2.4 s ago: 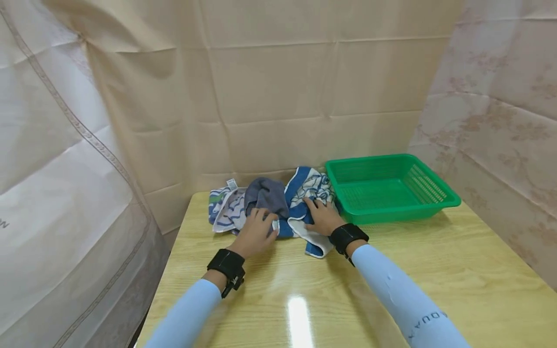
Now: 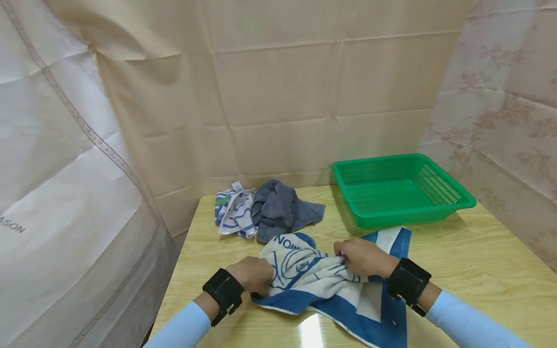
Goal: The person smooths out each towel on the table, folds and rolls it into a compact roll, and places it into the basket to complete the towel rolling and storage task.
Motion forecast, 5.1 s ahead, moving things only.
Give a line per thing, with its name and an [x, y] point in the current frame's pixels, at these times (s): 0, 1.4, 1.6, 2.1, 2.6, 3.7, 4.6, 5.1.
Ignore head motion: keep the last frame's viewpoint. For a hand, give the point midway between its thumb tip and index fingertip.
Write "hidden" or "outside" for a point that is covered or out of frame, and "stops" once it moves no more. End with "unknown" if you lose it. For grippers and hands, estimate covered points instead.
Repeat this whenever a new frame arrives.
blue and white Doraemon towel: [329, 282] [311, 283] [302, 277] [296, 277] [302, 291] stops
left hand: [268, 288] [263, 251] [242, 233] [268, 260] [243, 271] [250, 273] [230, 257] [231, 255]
right hand: [342, 260] [311, 238] [318, 231] [309, 285] [346, 264] [367, 256] [393, 288] [340, 280]

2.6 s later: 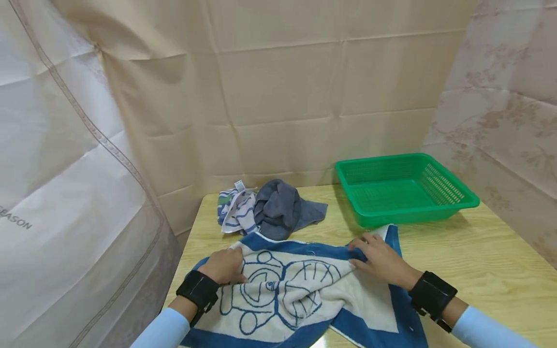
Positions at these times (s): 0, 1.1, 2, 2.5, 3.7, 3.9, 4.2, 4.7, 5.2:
blue and white Doraemon towel: [305, 290] [306, 290] [308, 288] [308, 288] [315, 286] [315, 286] [344, 270] [344, 279] [317, 280]
left hand: [245, 269] [252, 272] [233, 256] [234, 254] [216, 255] [218, 241] [254, 232] [266, 259] [238, 265]
right hand: [349, 263] [370, 254] [396, 287] [342, 278] unknown

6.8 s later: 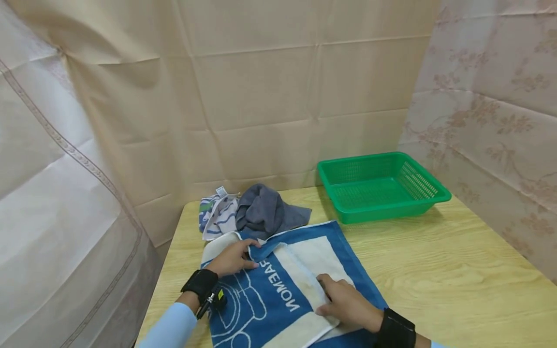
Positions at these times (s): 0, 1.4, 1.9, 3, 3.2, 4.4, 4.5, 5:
blue and white Doraemon towel: [292, 288] [304, 290] [303, 288] [300, 290] [300, 288] [286, 278] [286, 280] [288, 269]
left hand: [262, 255] [310, 257] [279, 244] [238, 244] [238, 241] [229, 243] stops

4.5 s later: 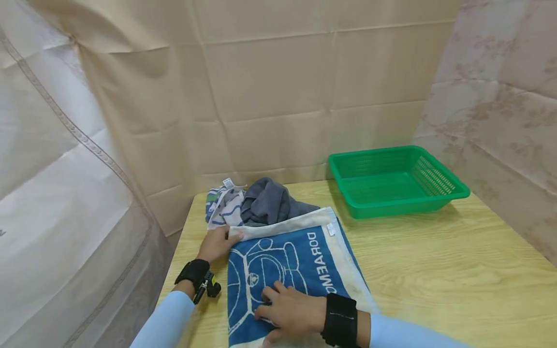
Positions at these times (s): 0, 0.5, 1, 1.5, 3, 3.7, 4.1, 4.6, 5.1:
blue and white Doraemon towel: [294, 274] [296, 263] [301, 276] [297, 270] [331, 276] [328, 273] [323, 278] [324, 276] [320, 272]
left hand: [238, 237] [238, 232] [237, 231] [237, 215] [297, 224] [286, 217] [286, 225] [286, 226] [287, 217]

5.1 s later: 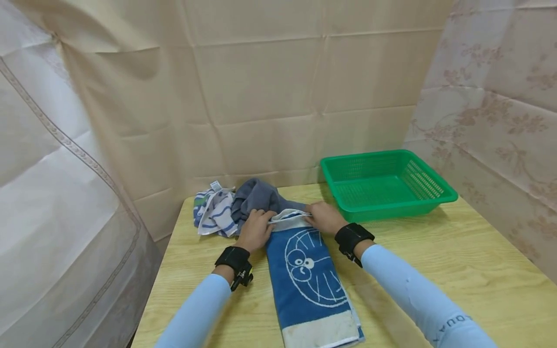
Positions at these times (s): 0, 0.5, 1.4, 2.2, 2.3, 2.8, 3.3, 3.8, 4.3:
blue and white Doraemon towel: [309, 276] [309, 282] [310, 286] [312, 288] [311, 287] [298, 282] stops
left hand: [277, 220] [272, 235] [273, 236] [274, 240] [274, 240] [267, 238] [272, 243] stops
right hand: [306, 219] [308, 228] [308, 231] [310, 232] [310, 232] [313, 234] [307, 238] [303, 230] [304, 235]

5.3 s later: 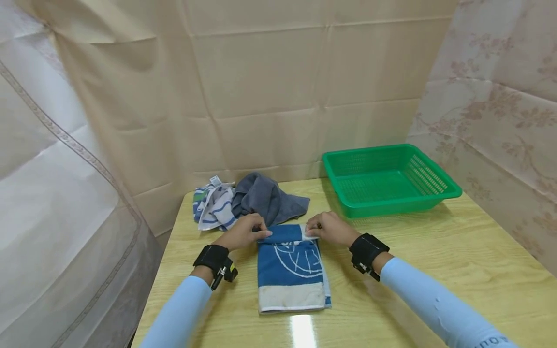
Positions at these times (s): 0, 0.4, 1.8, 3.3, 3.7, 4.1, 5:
blue and white Doraemon towel: [292, 268] [293, 267] [292, 260] [290, 262] [287, 255] stops
left hand: [269, 235] [267, 231] [268, 240] [265, 239] [259, 242] [259, 233] [263, 236]

